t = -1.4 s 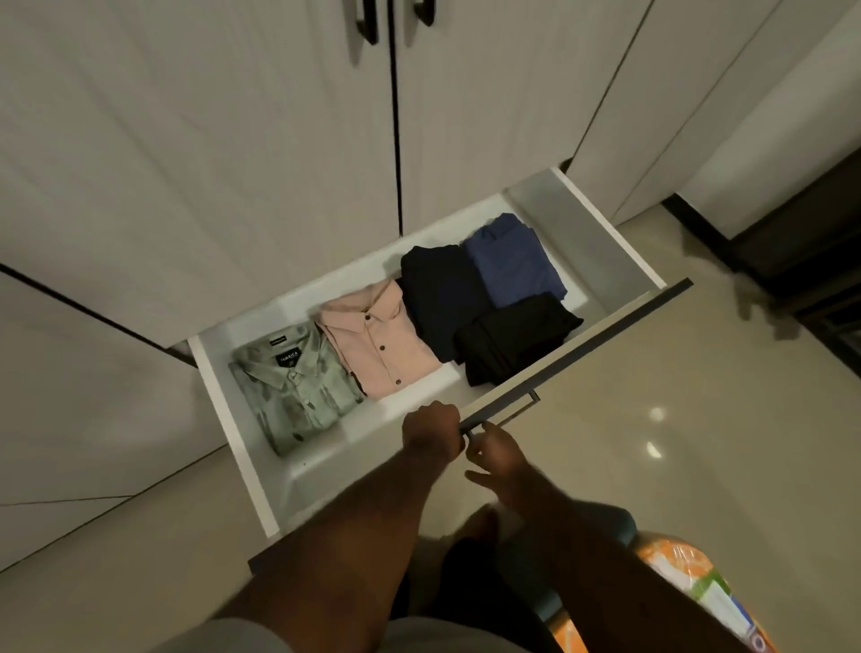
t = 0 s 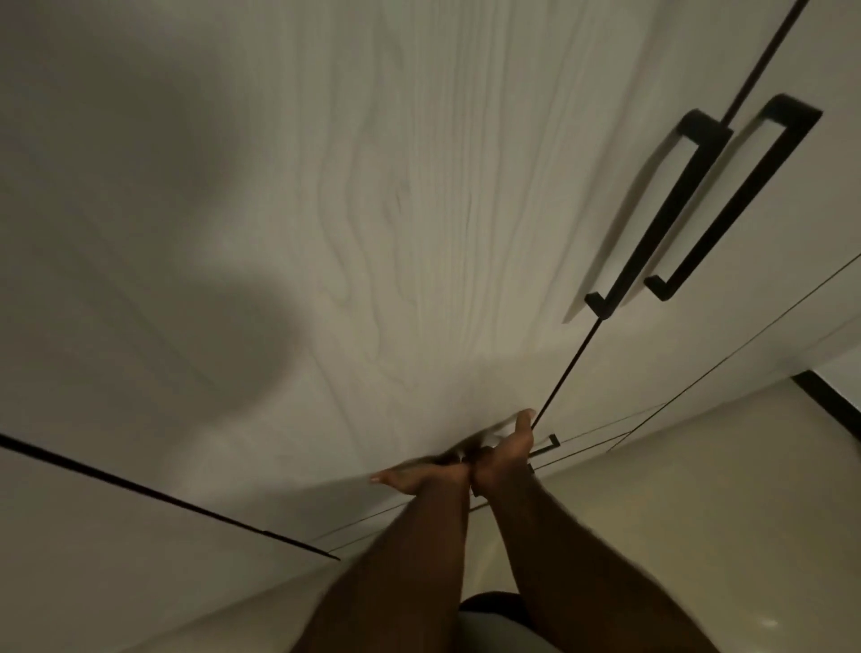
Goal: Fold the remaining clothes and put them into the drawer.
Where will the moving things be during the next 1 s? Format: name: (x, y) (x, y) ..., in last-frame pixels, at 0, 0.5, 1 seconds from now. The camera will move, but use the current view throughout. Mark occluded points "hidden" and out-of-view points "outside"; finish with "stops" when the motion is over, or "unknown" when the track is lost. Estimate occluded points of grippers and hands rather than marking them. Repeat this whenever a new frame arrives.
light wood drawer with black handle: hidden (522, 450) (504, 480)

